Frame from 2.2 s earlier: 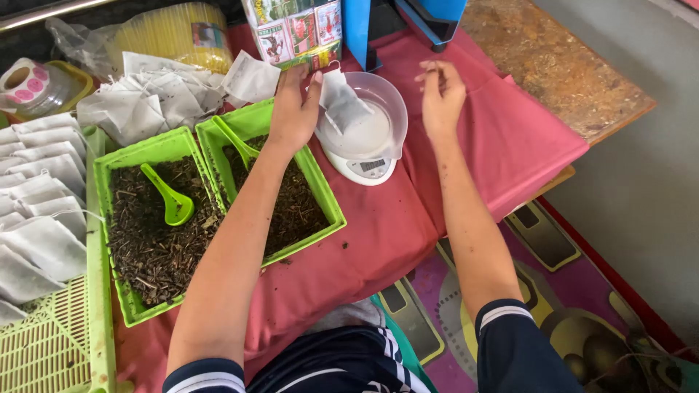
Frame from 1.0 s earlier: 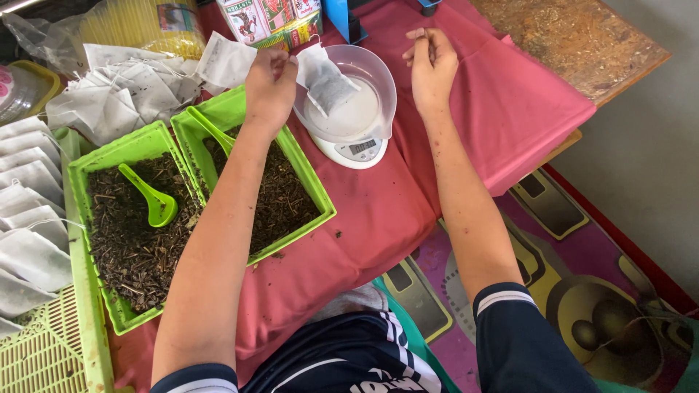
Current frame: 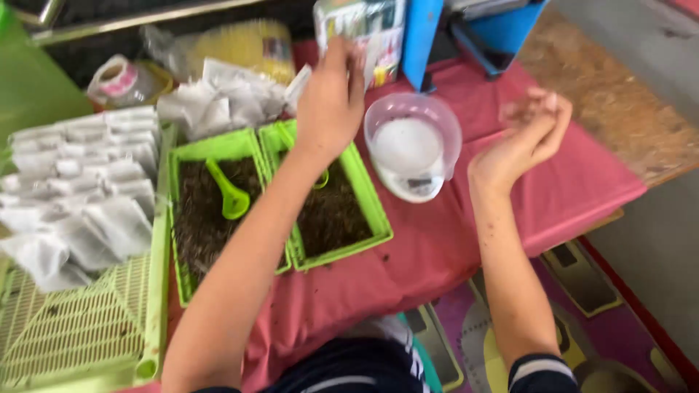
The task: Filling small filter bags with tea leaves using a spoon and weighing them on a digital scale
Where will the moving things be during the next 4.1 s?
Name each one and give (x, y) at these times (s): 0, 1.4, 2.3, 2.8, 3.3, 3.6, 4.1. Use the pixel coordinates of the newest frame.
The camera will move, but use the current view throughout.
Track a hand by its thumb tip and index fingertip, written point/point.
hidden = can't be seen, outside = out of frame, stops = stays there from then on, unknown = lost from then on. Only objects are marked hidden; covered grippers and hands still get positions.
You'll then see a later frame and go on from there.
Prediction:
white filled tea filter bag: (366, 60) (258, 155) (253, 147) (255, 143) (254, 146) (256, 143) (250, 141)
left hand: (357, 62)/(354, 61) (256, 175)/(257, 176) (250, 176)/(250, 178) (248, 171)/(252, 169) (264, 188)/(256, 178) (258, 181)/(246, 158) (257, 183)/(225, 131)
right hand: (553, 105)/(535, 100) (284, 183)/(276, 163) (278, 184)/(279, 169) (279, 179)/(293, 170) (276, 175)/(291, 171) (281, 180)/(290, 171) (287, 180)/(278, 119)

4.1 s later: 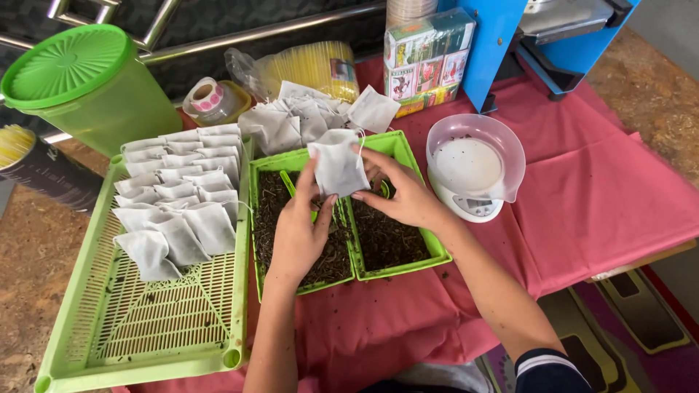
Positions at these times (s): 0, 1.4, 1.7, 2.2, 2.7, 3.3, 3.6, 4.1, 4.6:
white filled tea filter bag: (340, 165) (348, 185) (347, 186) (347, 187) (346, 187) (345, 187) (346, 180) (346, 176) (345, 183)
left hand: (333, 199)/(311, 153) (346, 207)/(340, 164) (345, 209)/(336, 170) (346, 210)/(339, 171) (344, 210)/(337, 171) (344, 211)/(337, 171) (345, 207)/(341, 166) (340, 212)/(311, 157) (341, 199)/(333, 194)
right hand: (356, 196)/(355, 142) (357, 208)/(347, 161) (358, 207)/(347, 165) (361, 207)/(348, 169) (360, 205)/(347, 166) (358, 205)/(348, 167) (360, 205)/(357, 145) (356, 194)/(362, 129) (358, 202)/(348, 167)

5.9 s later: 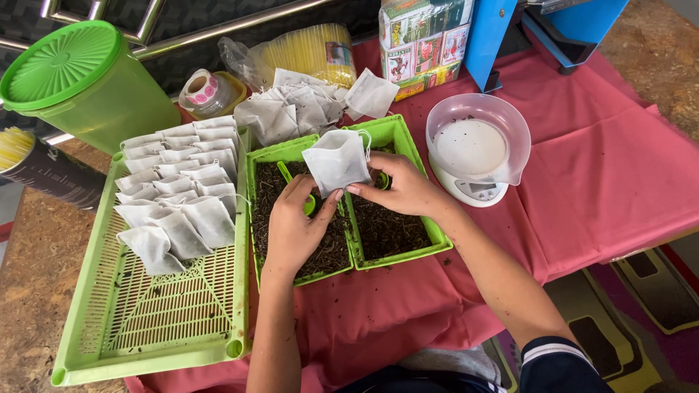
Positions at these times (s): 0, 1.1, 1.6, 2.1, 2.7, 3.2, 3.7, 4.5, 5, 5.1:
white filled tea filter bag: (337, 163) (247, 225) (196, 237) (203, 241) stops
white drawstring filter bag: hidden hidden hidden hidden (272, 80) (334, 119) (331, 175) (325, 192) (329, 198) (327, 201)
left hand: (340, 188)/(328, 188) (261, 257)/(242, 251) (206, 263)/(194, 261) (209, 188)/(196, 182) (252, 118)/(215, 84) (306, 129)/(301, 130) (325, 166)/(320, 175) (329, 181)/(329, 187) stops
right hand: (351, 187)/(355, 181) (271, 246)/(258, 221) (206, 231)/(199, 218) (280, 135)/(268, 119) (290, 74)/(288, 71) (371, 117)/(366, 92) (346, 172)/(333, 160) (345, 196)/(329, 177) (346, 202)/(331, 183) (346, 203)/(335, 186)

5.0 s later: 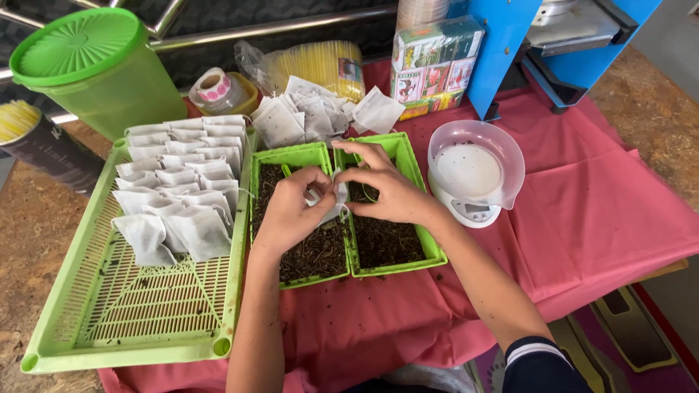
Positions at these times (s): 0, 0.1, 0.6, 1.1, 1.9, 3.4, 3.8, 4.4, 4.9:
white drawstring filter bag: (332, 202) (330, 205) (333, 186) (332, 179) (342, 188) (334, 170) (337, 177) stops
green plastic spoon: (366, 189) (366, 189) (366, 189) (366, 189) (366, 189) (366, 189) (369, 172) (375, 156) (370, 178)
left hand: (335, 192)/(333, 195) (334, 191)/(334, 192) (321, 180)/(318, 183) (323, 182)/(319, 170) (328, 174)/(332, 173) (313, 163)/(318, 165) (319, 167)/(330, 164) (324, 176)/(327, 171) (322, 175)/(328, 165)
right hand: (348, 207)/(336, 187) (348, 209)/(340, 191) (348, 201)/(348, 192) (351, 187)/(348, 183) (356, 173)/(354, 167) (362, 163)/(372, 137) (369, 194)/(355, 149) (378, 160)/(376, 148) (368, 180)/(364, 168)

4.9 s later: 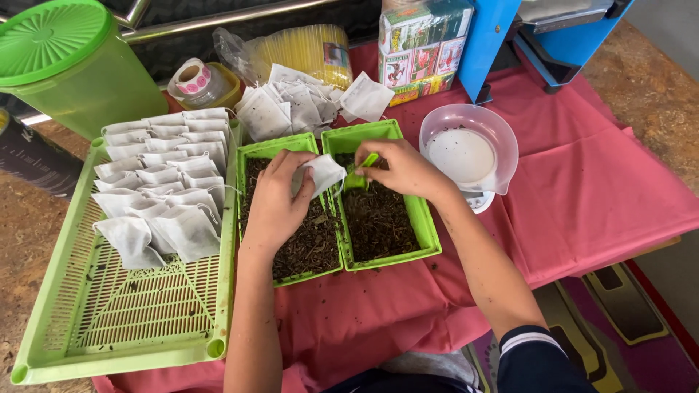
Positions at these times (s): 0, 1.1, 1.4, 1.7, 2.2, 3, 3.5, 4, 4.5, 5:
white drawstring filter bag: (322, 175) (327, 189) (329, 190) (327, 188) (320, 190) (309, 174) (309, 174) (311, 174) (324, 190) (316, 191)
green plastic spoon: (359, 172) (375, 177) (377, 151) (368, 153) (347, 169) (370, 144) (372, 192) (359, 198) (375, 159) (337, 167)
left hand: (309, 171)/(316, 160) (316, 181)/(326, 175) (318, 182)/(328, 176) (333, 192)/(329, 168) (330, 200)/(320, 157) (316, 185)/(306, 146) (317, 183)/(307, 145) (319, 185)/(309, 145) (330, 201)/(333, 164) (328, 193)/(319, 159)
right hand: (358, 173)/(353, 161) (370, 146)/(368, 156) (382, 123)/(377, 131) (369, 137)/(365, 141) (349, 174)/(333, 163) (380, 147)/(369, 136) (364, 182)/(356, 174) (352, 189)/(357, 193) (375, 136)/(372, 143) (347, 173)/(335, 161)

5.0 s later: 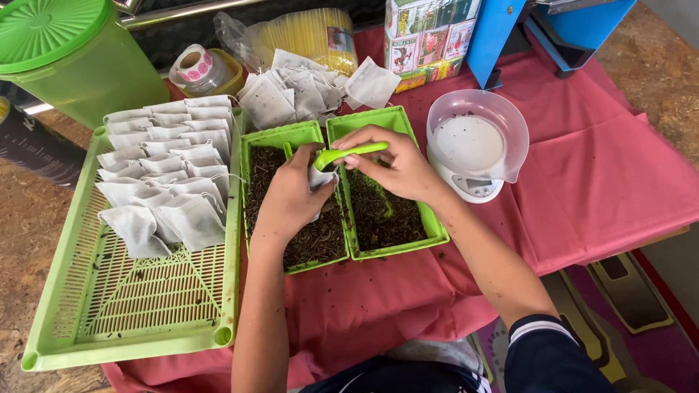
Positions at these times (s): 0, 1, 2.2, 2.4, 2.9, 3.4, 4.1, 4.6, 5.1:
white drawstring filter bag: (320, 180) (322, 179) (323, 177) (323, 177) (329, 177) (330, 183) (317, 177) (326, 176) (344, 188)
green plastic spoon: (342, 154) (355, 171) (361, 192) (360, 193) (364, 178) (370, 137) (386, 122) (367, 180) (376, 199)
left hand: (332, 182)/(323, 148) (335, 178)/(329, 143) (337, 181)/(331, 145) (338, 180)/(330, 144) (337, 185)/(334, 147) (340, 193)/(338, 149) (329, 177)/(317, 135) (329, 164)/(301, 108) (344, 175)/(308, 110)
right hand: (351, 161)/(340, 148) (368, 168)/(363, 167) (350, 184)/(355, 185) (346, 187)/(353, 189) (357, 168)/(361, 173) (377, 119)/(373, 119) (383, 111)/(398, 95) (357, 161)/(353, 134) (349, 187)/(336, 171)

